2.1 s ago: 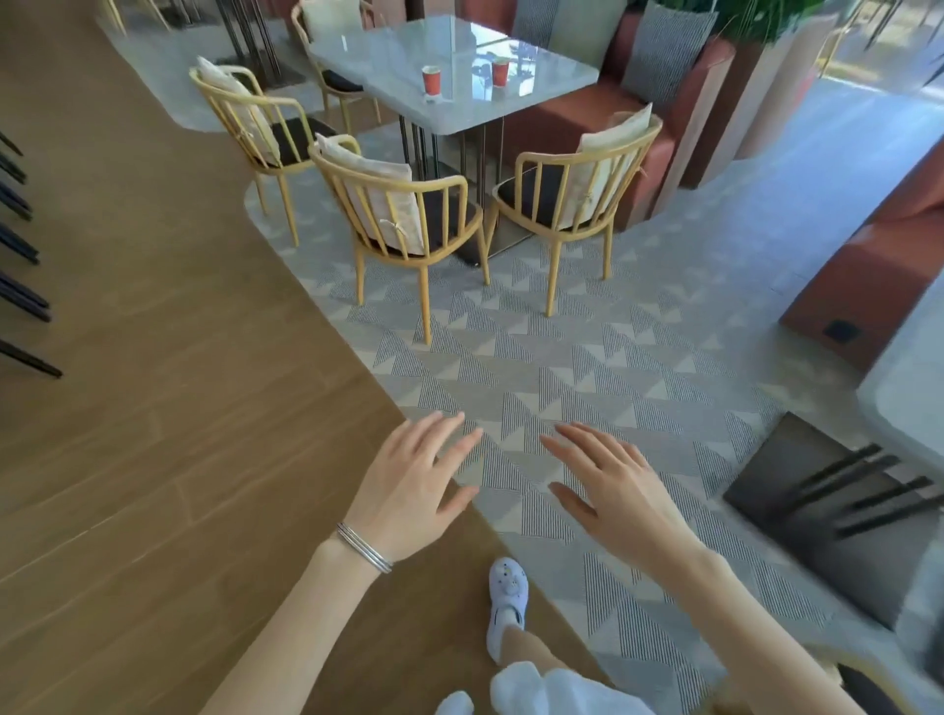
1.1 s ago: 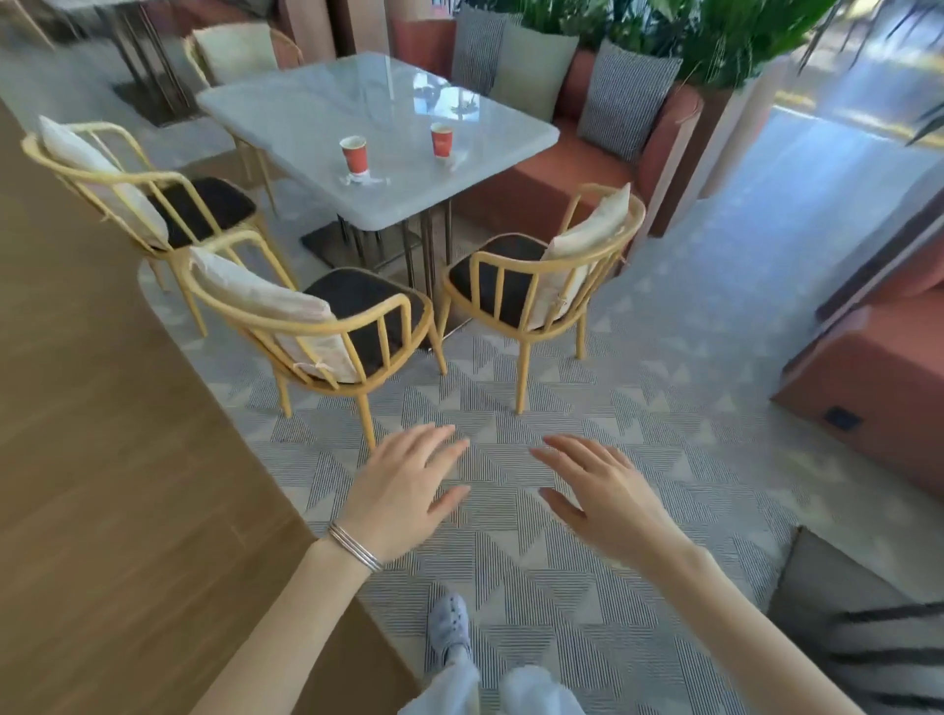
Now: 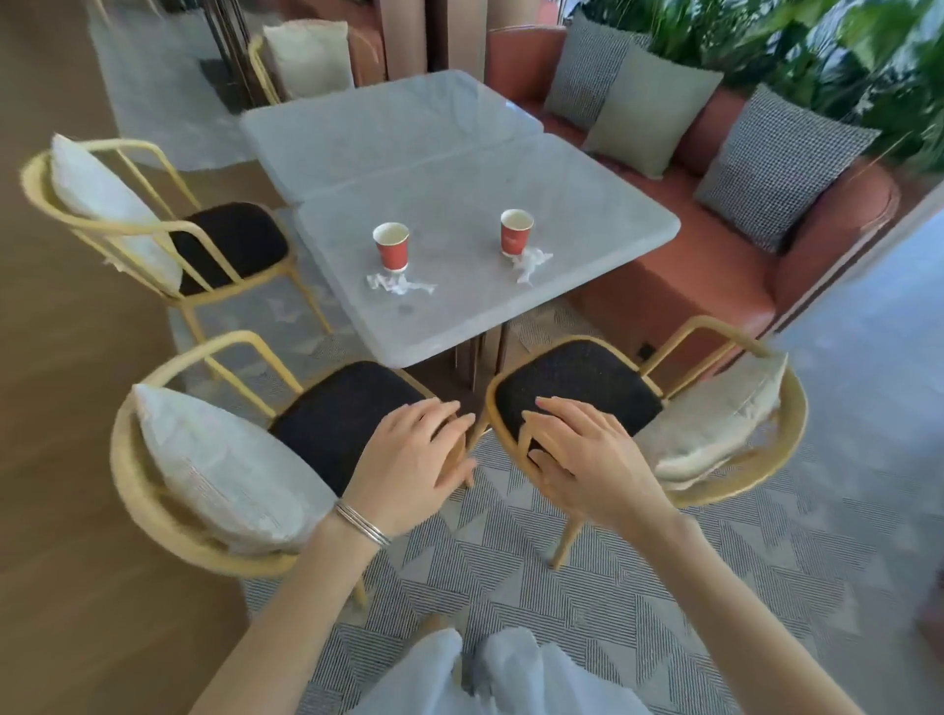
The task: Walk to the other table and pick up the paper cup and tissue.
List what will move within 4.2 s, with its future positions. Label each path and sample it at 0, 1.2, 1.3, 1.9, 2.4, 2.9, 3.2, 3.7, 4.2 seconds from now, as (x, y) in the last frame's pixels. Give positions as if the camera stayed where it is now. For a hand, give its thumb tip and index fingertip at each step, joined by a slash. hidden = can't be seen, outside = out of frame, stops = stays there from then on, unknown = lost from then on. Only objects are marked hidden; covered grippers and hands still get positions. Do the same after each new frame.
red paper cup: (391, 246) (391, 246) (391, 246) (392, 251) (441, 259) (415, 270) (415, 270) (445, 252) (469, 235)
red paper cup: (515, 231) (515, 231) (515, 231) (512, 233) (495, 244) (443, 209) (435, 221) (480, 238) (496, 249)
left hand: (472, 457)/(463, 424) (413, 237)/(409, 233) (412, 233)/(408, 229) (402, 257)/(404, 232) (450, 261)/(451, 232) (407, 261)/(391, 260) (408, 281)/(394, 268) (439, 271)/(432, 240) (465, 265)/(465, 234)
right hand: (539, 450)/(531, 419) (495, 233)/(493, 207) (497, 228)/(495, 202) (504, 227)/(503, 204) (487, 239)/(488, 216) (431, 207)/(436, 178) (424, 221)/(427, 189) (469, 237)/(473, 207) (483, 243)/(492, 220)

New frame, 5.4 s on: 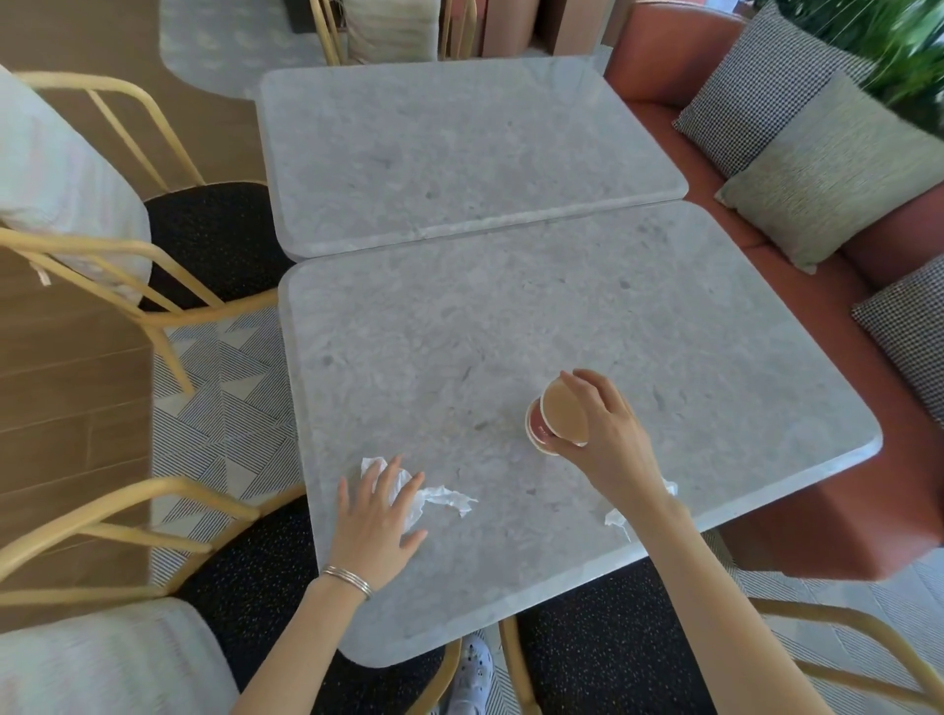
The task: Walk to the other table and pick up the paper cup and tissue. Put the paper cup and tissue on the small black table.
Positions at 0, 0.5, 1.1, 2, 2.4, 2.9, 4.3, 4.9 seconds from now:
red paper cup: (538, 429) (548, 432) (553, 477) (507, 454) (411, 501) (418, 527) outside hidden
red paper cup: (561, 413) (563, 423) (558, 472) (510, 451) (414, 500) (417, 526) outside hidden
crumpled white tissue with a long tail: (417, 495) (452, 493) (510, 528) (508, 531) (476, 528) (467, 530) outside hidden
crumpled white tissue: (637, 509) (637, 509) (637, 509) (621, 498) (488, 495) (464, 513) hidden hidden
left hand: (415, 557)/(415, 486) (454, 547)/(455, 481) (509, 546)/(504, 491) (519, 488)/(507, 413) (428, 540)/(412, 459) (436, 559)/(426, 482) outside unknown
right hand: (541, 431)/(562, 375) (544, 444)/(557, 394) (545, 509)/(551, 438) (603, 507)/(588, 481) (492, 511)/(479, 488) (487, 538)/(464, 512) outside unknown

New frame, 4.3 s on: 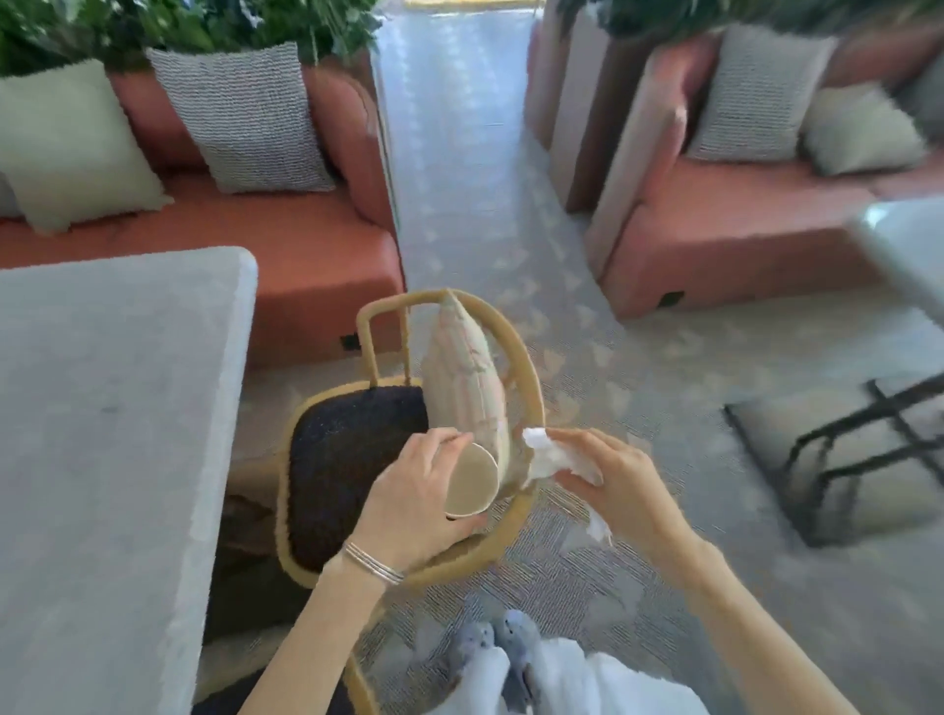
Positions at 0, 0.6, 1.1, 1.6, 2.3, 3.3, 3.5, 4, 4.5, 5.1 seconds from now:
red paper cup: (469, 481) (804, 629) outside outside hidden hidden hidden hidden hidden hidden
red paper cup: (469, 479) (805, 628) outside outside hidden hidden hidden hidden hidden hidden
crumpled white tissue with a long tail: (568, 467) outside outside hidden hidden hidden hidden hidden hidden hidden
crumpled white tissue: (553, 457) outside outside hidden hidden hidden hidden hidden hidden hidden
left hand: (490, 525)/(468, 440) (782, 698)/(836, 594) outside outside unknown
right hand: (552, 480)/(548, 438) outside outside unknown

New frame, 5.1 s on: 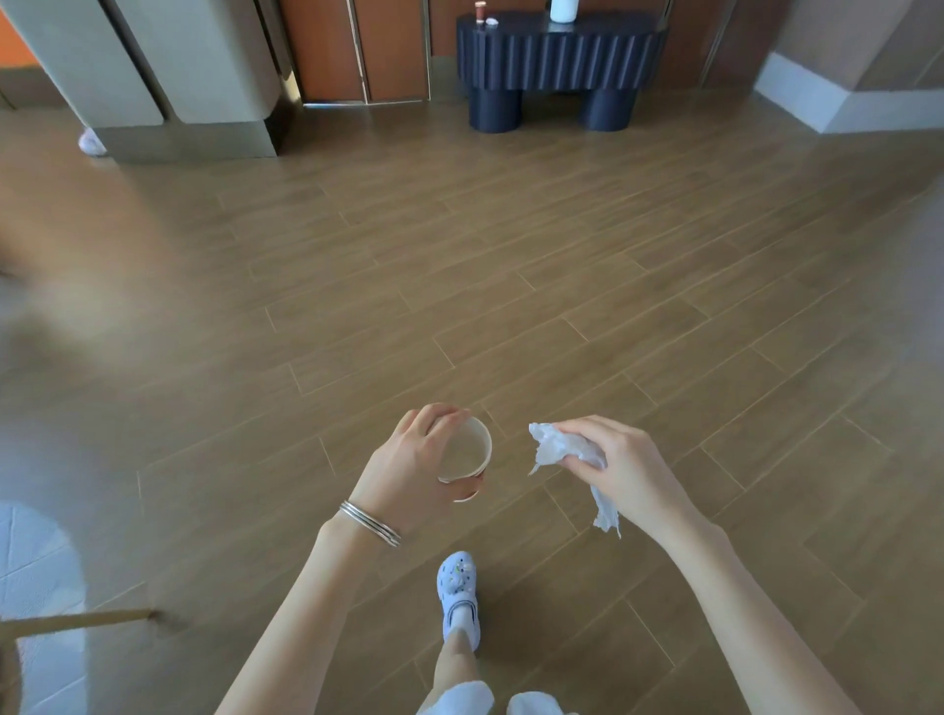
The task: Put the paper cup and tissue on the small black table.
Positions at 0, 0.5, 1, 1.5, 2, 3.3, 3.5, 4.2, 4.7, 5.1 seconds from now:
red paper cup: (463, 451) (441, 273) (465, 185) (465, 123) (439, 73) (452, 6) outside outside outside outside
red paper cup: (463, 448) (441, 269) (466, 183) (465, 121) (439, 70) (452, 5) outside outside outside outside
crumpled white tissue with a long tail: (569, 450) (515, 256) (525, 172) (509, 108) (473, 49) outside outside outside outside outside
crumpled white tissue: (558, 444) (508, 254) (519, 171) (504, 107) (470, 49) outside outside outside outside outside
left hand: (479, 483)/(467, 412) (451, 289)/(446, 251) (475, 192)/(469, 171) (473, 125)/(468, 114) (445, 72)/(442, 65) (456, 10)/outside (453, 1)/outside outside outside outside
right hand: (560, 458)/(551, 430) (510, 265)/(505, 246) (519, 180)/(516, 167) (505, 114)/(501, 105) (475, 56)/(464, 42) (475, 1)/outside outside outside outside outside

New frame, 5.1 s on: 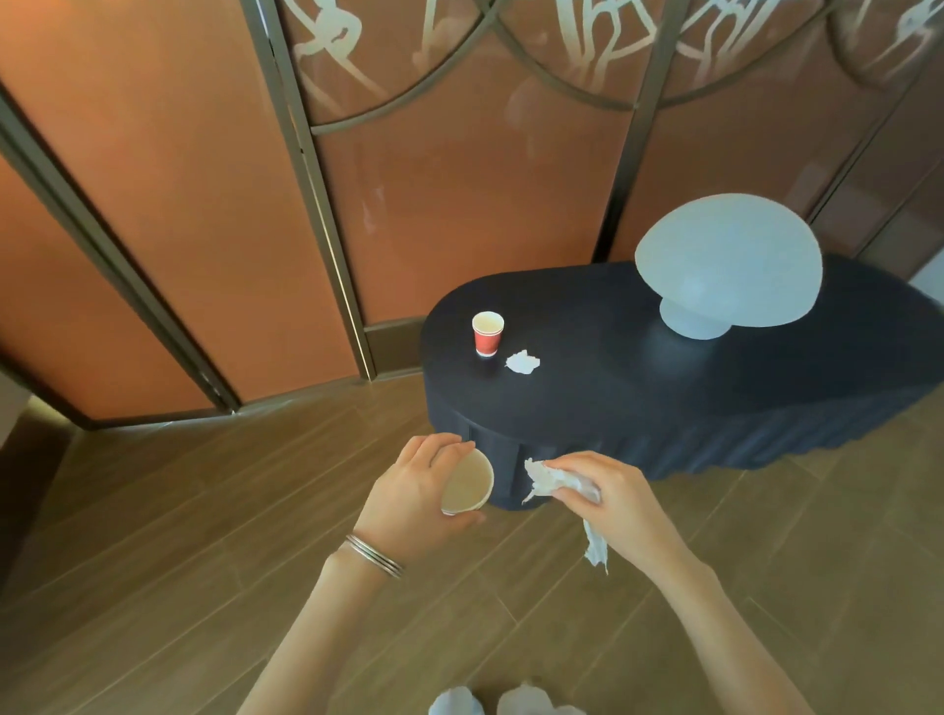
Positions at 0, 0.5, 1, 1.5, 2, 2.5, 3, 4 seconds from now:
red paper cup: (466, 482) (481, 342) (478, 277) (492, 297) (491, 330) stops
red paper cup: (466, 481) (482, 335) (479, 269) (492, 290) (492, 324) stops
crumpled white tissue with a long tail: (563, 484) (540, 326) (536, 276) (533, 322) (520, 361) stops
crumpled white tissue: (552, 478) (531, 327) (529, 277) (529, 320) (521, 361) stops
left hand: (485, 522)/(473, 448) (494, 357)/(486, 312) (492, 286)/(479, 248) (500, 304)/(492, 273) (494, 342)/(492, 310) (488, 312)/(480, 287) (472, 273)/(461, 245) (267, 444)/(233, 440)
right hand: (557, 492)/(543, 470) (536, 328)/(529, 315) (529, 271)/(524, 256) (527, 313)/(525, 308) (524, 355)/(517, 344) (526, 314)/(530, 297) (511, 286)/(513, 256) (304, 396)/(274, 375)

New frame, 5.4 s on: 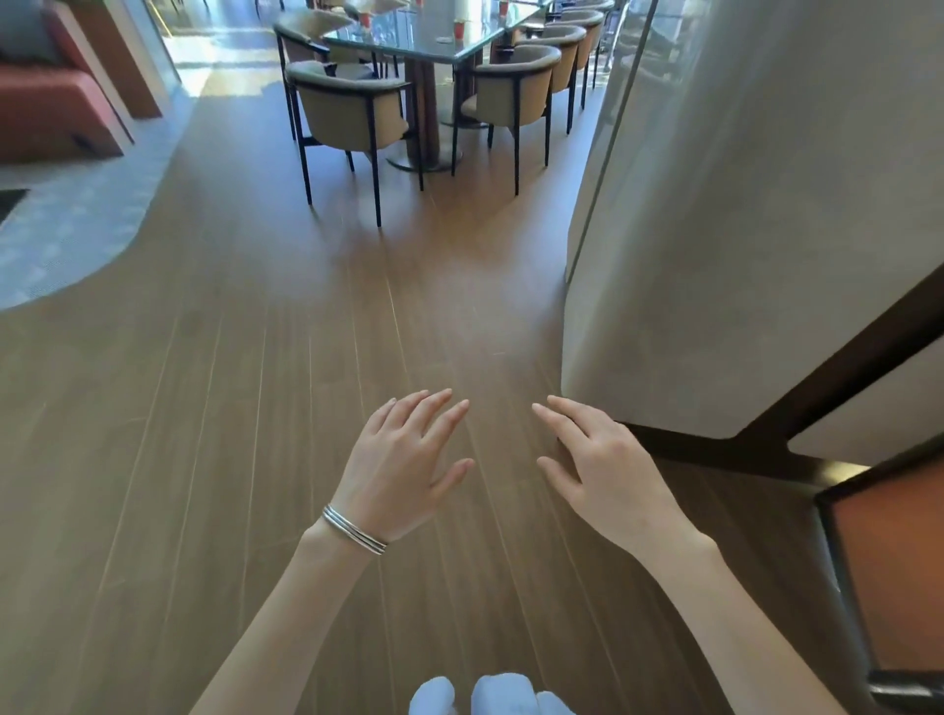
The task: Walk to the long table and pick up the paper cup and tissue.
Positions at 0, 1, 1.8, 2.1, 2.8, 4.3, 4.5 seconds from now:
left hand: (468, 458)/(459, 409) (407, 197)/(405, 183) (439, 110)/(433, 104) (436, 112)/(433, 109) (432, 50)/(431, 47) (459, 3)/(456, 5) (460, 10)/(457, 13)
right hand: (543, 462)/(541, 408) (448, 206)/(449, 175) (466, 114)/(465, 93) (467, 117)/(466, 98) (460, 64)/(459, 47) (484, 13)/(484, 2) (485, 19)/(484, 9)

